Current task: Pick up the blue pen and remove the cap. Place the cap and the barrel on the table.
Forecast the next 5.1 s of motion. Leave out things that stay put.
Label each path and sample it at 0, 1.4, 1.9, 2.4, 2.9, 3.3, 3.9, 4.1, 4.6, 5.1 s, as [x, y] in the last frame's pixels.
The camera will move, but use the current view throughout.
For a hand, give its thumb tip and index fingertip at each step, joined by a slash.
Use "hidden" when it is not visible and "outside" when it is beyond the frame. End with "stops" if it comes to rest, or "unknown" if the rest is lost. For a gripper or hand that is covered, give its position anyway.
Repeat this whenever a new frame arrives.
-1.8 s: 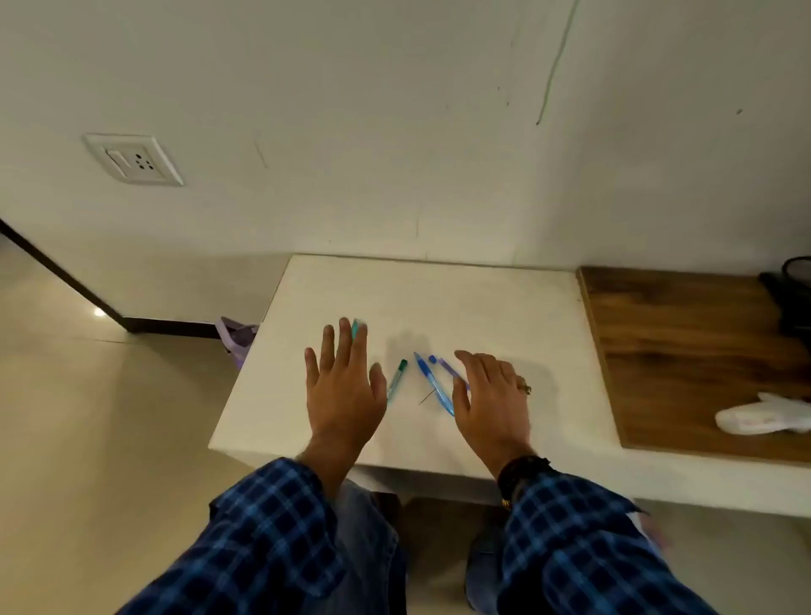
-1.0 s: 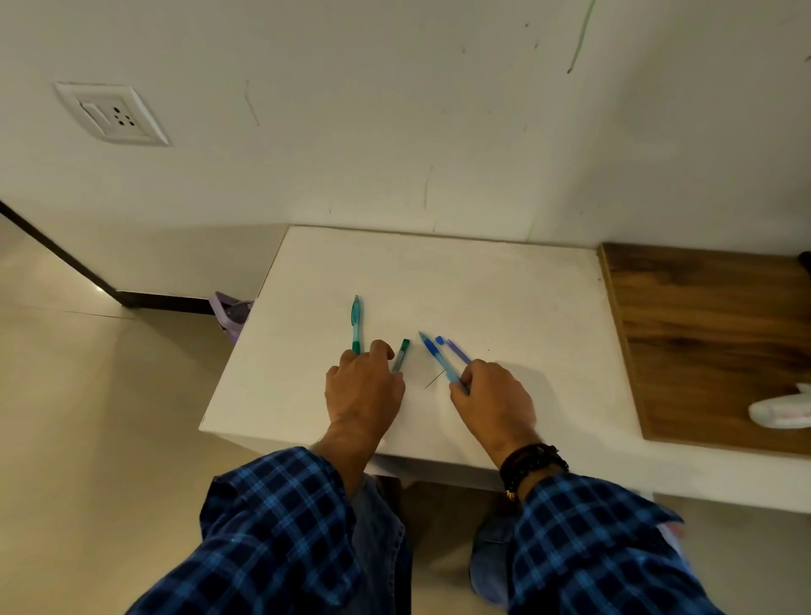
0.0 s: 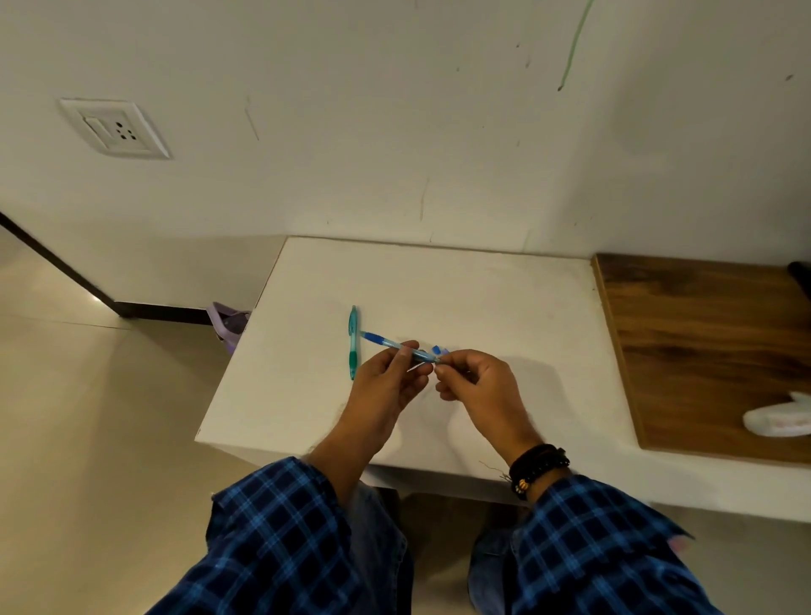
blue pen: [398, 347] [426, 360] [411, 349] [418, 348] [425, 356] [425, 358] [412, 349] [407, 347] [395, 346] [384, 353]
small light blue pen cap: hidden [449, 357] [454, 387] stops
tiny eraser plug: hidden hidden [420, 339] [427, 339] [436, 349] [439, 351] hidden hidden hidden hidden
left hand: [406, 347]/[420, 343] [439, 362]/[432, 351] [419, 346]/[414, 341] [432, 348]/[423, 341] [436, 354]/[429, 346] [438, 354]/[429, 349] [422, 345]/[417, 342] [417, 343]/[411, 340] [408, 341]/[401, 336] [397, 349]/[393, 347]
right hand: [442, 368]/[437, 362] [462, 355]/[455, 351] [454, 384]/[453, 379] [452, 340]/[446, 332] [444, 343]/[437, 341] [448, 343]/[439, 346] [460, 365]/[456, 367] [451, 367]/[447, 357] [429, 403]/[427, 378] [411, 461]/[426, 401]

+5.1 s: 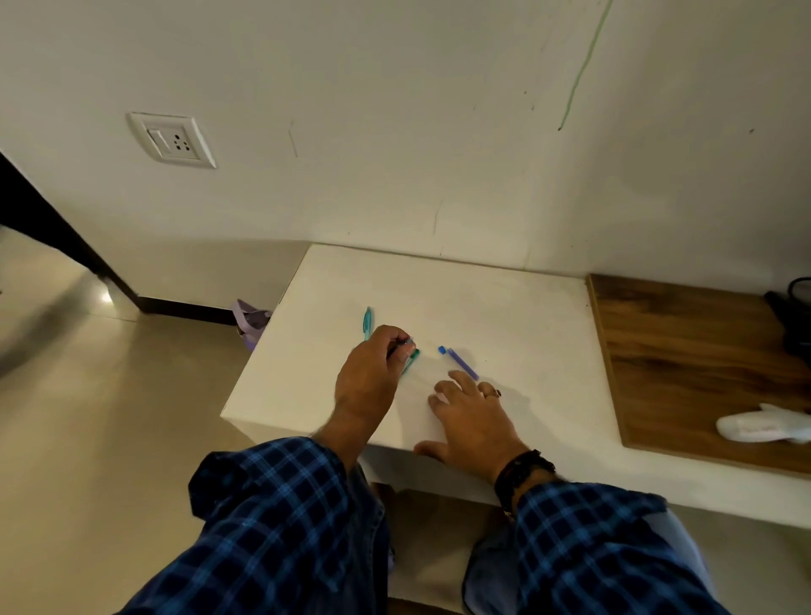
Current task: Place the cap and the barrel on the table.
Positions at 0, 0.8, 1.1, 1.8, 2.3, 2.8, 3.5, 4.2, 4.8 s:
right hand: [415, 444]/[431, 394] [442, 485]/[443, 440] [454, 487]/[449, 456] [436, 473]/[442, 462] [433, 468]/[438, 457] [436, 474]/[441, 461] [434, 470]/[439, 462] [439, 486]/[439, 474] [436, 486]/[440, 472]

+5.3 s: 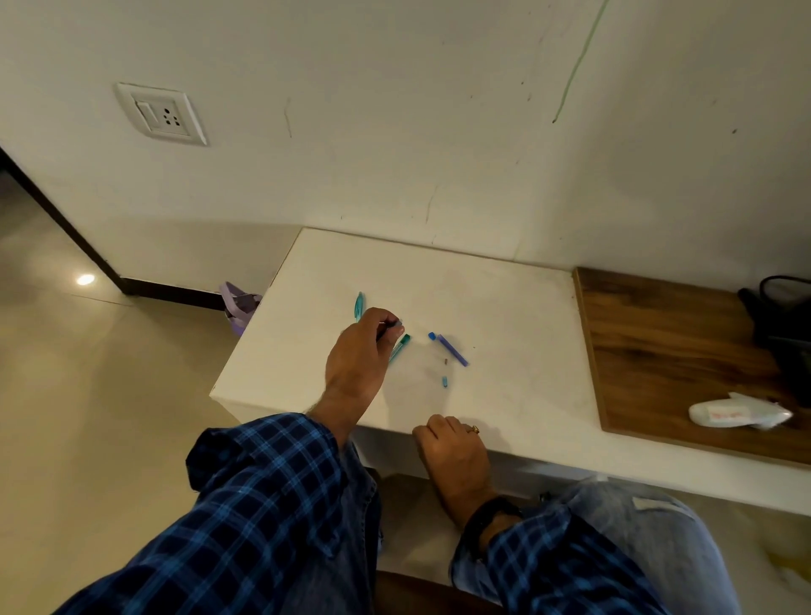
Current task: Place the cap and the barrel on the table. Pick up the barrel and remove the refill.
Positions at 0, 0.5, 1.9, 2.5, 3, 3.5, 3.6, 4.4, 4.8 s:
blue pen: [385, 326] [383, 326] [376, 323] [388, 321] [396, 319] [401, 312] [398, 311] [390, 308] [383, 308]
purple refill tube: [452, 350] [452, 350] [452, 350] [451, 346] [451, 309] [433, 301] stops
left hand: [399, 323]/[394, 322] [396, 322]/[392, 322] [388, 320]/[387, 314] [394, 319]/[396, 317] [410, 319]/[410, 316] [425, 307]/[422, 297] [418, 303]/[420, 299] [414, 296]/[416, 289] [410, 296]/[403, 292]
right hand: [423, 464]/[426, 449] [422, 469]/[423, 427] [410, 367]/[398, 330] [479, 352]/[469, 352] [460, 322]/[457, 328] [454, 304]/[444, 298] [455, 306]/[445, 298] [449, 320]/[441, 322] [449, 313]/[443, 313]

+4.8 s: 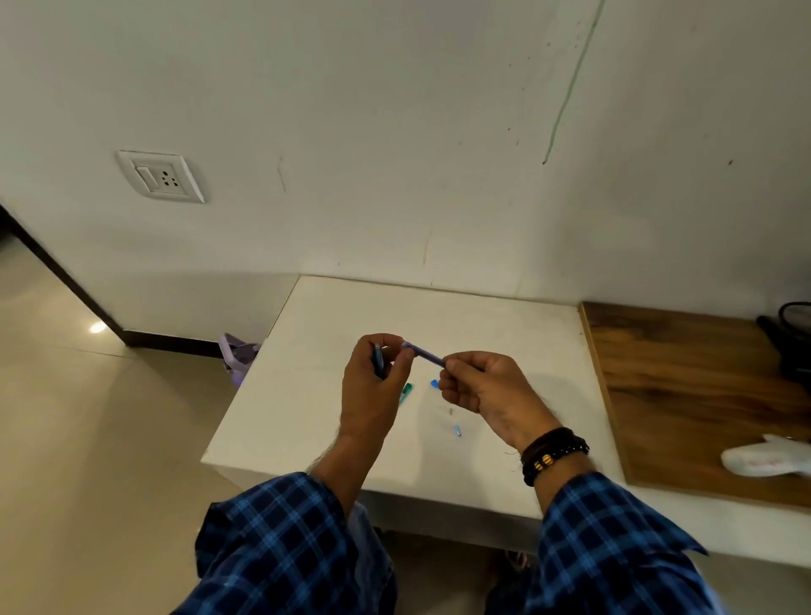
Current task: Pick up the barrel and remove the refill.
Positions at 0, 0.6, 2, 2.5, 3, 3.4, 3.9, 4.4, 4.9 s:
purple refill tube: [427, 355] [438, 346] [453, 349] [453, 362] [455, 367] [462, 368] [478, 362] [471, 391] [470, 391]
thin lead refill: hidden hidden hidden [428, 361] [428, 357] [418, 351] stops
left hand: [406, 348]/[400, 344] [416, 352]/[414, 348] [415, 350]/[420, 349] [417, 351]/[418, 355] [402, 345]/[403, 349] [391, 344]/[393, 347] [384, 344]/[390, 347] stops
right hand: [450, 364]/[443, 363] [464, 337]/[458, 331] [461, 351]/[452, 347] [457, 362]/[446, 361] [457, 372]/[443, 365] [461, 370]/[451, 366] [486, 373]/[480, 370] [486, 397]/[478, 407] [485, 394]/[487, 407]

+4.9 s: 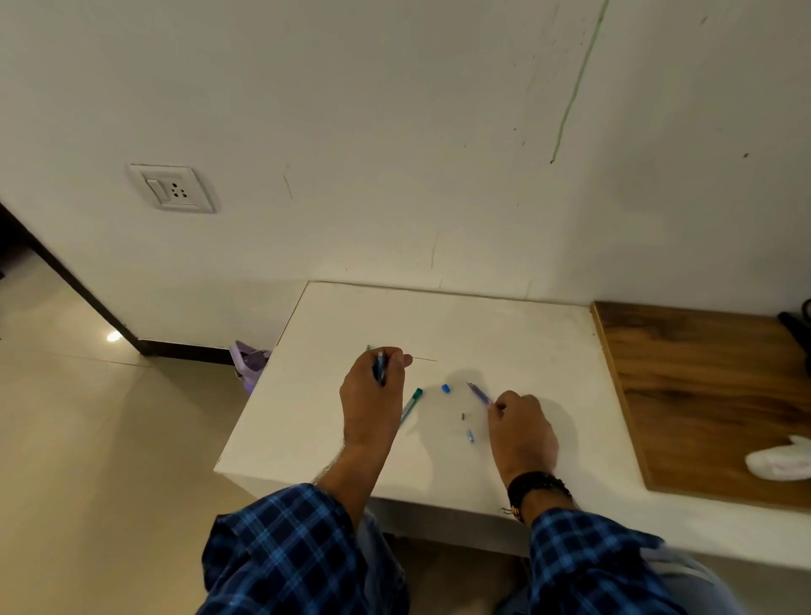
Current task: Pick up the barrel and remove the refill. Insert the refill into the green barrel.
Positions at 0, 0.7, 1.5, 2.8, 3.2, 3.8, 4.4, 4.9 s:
blue pen: [380, 368] [390, 369] [401, 368] [430, 367] stops
thin lead refill: [424, 360] [436, 362] [430, 359] hidden hidden [470, 328] [461, 335] hidden
left hand: [394, 353]/[401, 357] [406, 352]/[410, 357] [420, 352]/[426, 355] [432, 367]/[433, 350] [437, 369]/[436, 352] [442, 371]/[442, 355] [444, 369]/[440, 354] [438, 367]/[435, 359]
right hand: [497, 398]/[500, 412] [475, 354]/[468, 352] [442, 359]/[426, 357] [459, 341]/[451, 346] [457, 343]/[451, 345] [460, 340]/[454, 342] [451, 350]/[445, 352] [447, 352]/[441, 352]

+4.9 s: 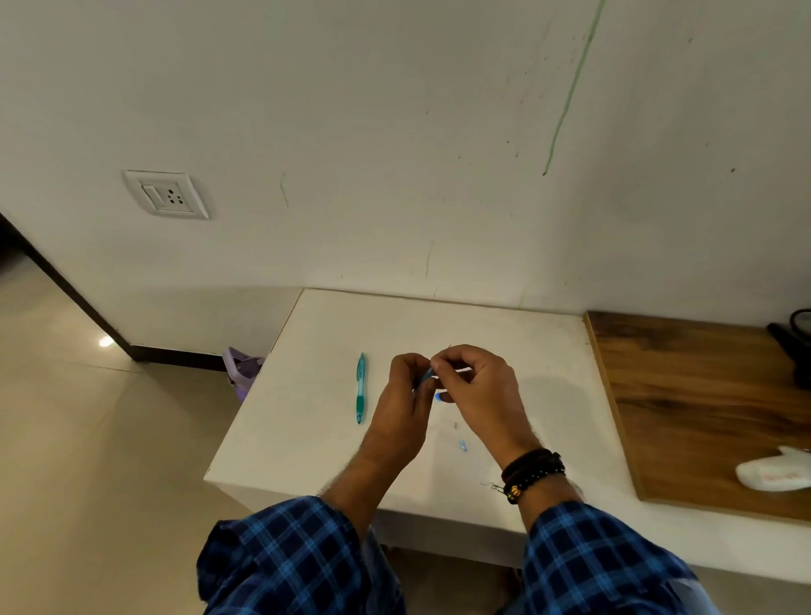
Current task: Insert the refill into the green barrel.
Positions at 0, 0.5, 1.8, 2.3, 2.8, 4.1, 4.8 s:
tiny eraser plug: [455, 426] [455, 426] hidden [449, 348] [437, 362] [439, 369] [438, 370]
right hand: [439, 361]/[434, 360] [440, 361]/[434, 361] [457, 412]/[462, 409] [457, 346]/[451, 344] [445, 357]/[439, 354] [449, 363]/[441, 364] [447, 365]/[441, 371]

